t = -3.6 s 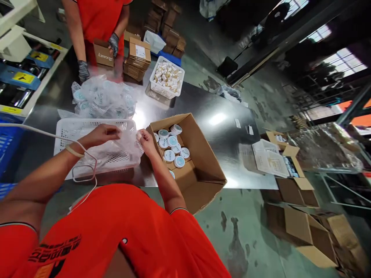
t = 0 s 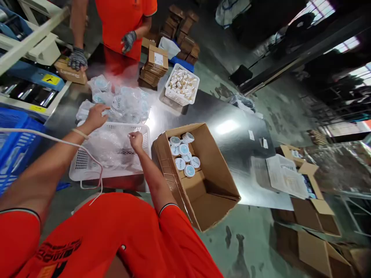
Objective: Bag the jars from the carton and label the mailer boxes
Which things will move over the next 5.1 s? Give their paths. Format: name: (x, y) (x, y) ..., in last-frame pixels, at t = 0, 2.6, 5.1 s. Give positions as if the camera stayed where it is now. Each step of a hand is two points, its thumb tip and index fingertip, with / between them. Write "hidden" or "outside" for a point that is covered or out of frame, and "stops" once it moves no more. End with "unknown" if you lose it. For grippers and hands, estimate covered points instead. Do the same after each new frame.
left hand: (106, 116)/(109, 110) (128, 131)/(135, 124) (130, 151)/(133, 146)
right hand: (130, 134)/(128, 134) (138, 140)/(139, 125) unknown

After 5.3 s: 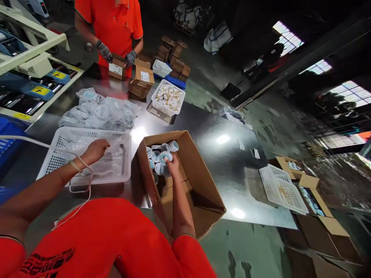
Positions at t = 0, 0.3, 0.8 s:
small round white jar: (166, 158) (134, 144) (107, 143)
left hand: (106, 151)/(110, 149) (111, 153)/(116, 150) (102, 145)/(113, 137)
right hand: (166, 155)/(169, 155) (133, 148)/(138, 143) (108, 152)/(111, 141)

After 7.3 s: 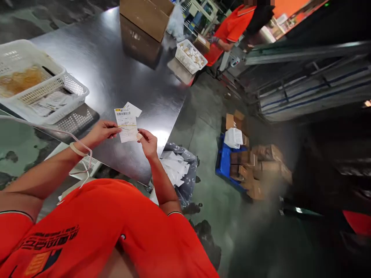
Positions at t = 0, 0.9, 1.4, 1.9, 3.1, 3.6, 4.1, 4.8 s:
white shipping label bundle: (126, 124) (115, 122) (106, 118) (98, 115) (98, 115) (98, 115) hidden hidden
white shipping label bundle: (133, 110) (133, 110) (133, 110) (133, 109) (135, 108) (141, 119) (190, 213) outside
left hand: (122, 130)/(119, 133) (116, 120)/(114, 119) unknown
right hand: (134, 133)/(135, 130) (123, 129)/(122, 125) (133, 126)/(132, 127) (138, 114)/(140, 109) (137, 114)/(138, 110) (139, 130)/(145, 128) (177, 210)/(182, 213) outside

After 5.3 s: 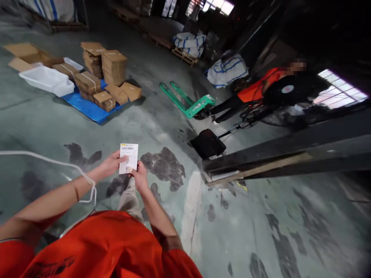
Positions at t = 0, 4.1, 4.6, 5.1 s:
white shipping label bundle: (129, 158) (127, 47) (125, 49) (140, 39)
left hand: (131, 157)/(128, 153) (129, 53)/(128, 59) (127, 58)/(126, 61) (139, 47)/(138, 52)

